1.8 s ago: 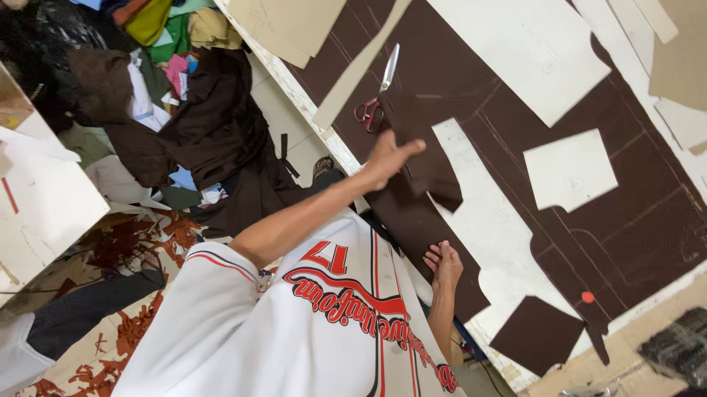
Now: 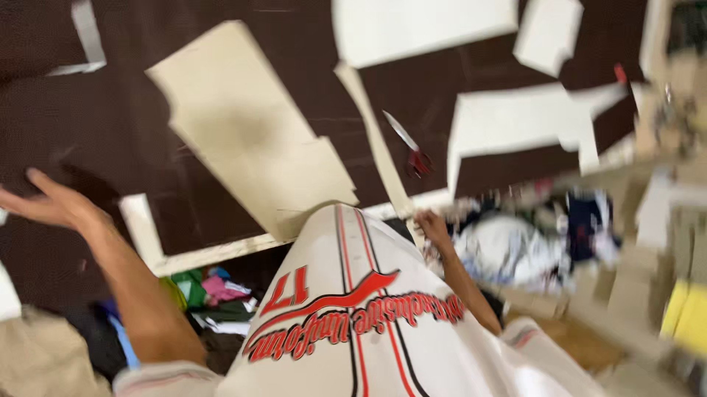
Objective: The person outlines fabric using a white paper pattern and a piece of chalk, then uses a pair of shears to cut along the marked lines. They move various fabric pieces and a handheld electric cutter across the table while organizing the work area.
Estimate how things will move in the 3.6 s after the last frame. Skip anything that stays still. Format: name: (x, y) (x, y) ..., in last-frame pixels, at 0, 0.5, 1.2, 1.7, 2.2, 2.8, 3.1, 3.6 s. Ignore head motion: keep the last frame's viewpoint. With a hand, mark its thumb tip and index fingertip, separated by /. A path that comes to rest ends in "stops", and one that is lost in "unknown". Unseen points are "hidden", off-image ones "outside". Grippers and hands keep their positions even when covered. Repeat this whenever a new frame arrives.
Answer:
large brown fabric panel: (514, 171) (514, 171) (521, 157) (507, 148) (501, 143) stops
small squarish brown fabric piece: (614, 124) (614, 124) (614, 124) (614, 124) (608, 130) (600, 126) (594, 122) hidden
left hand: (62, 156)/(12, 160) (338, 190)/(344, 176) (468, 191)/(470, 166) (466, 182)/(469, 152) (464, 180)/(462, 149) (459, 180)/(459, 148) (458, 179)/(460, 148) (454, 152)/(437, 139)
right hand: (413, 210)/(411, 212) (478, 217)/(474, 215) (496, 164)/(518, 145) (576, 155)/(579, 155) (591, 142)/(596, 154) (587, 146)/(586, 151) (578, 143)/(568, 147) (527, 177)/(525, 173)

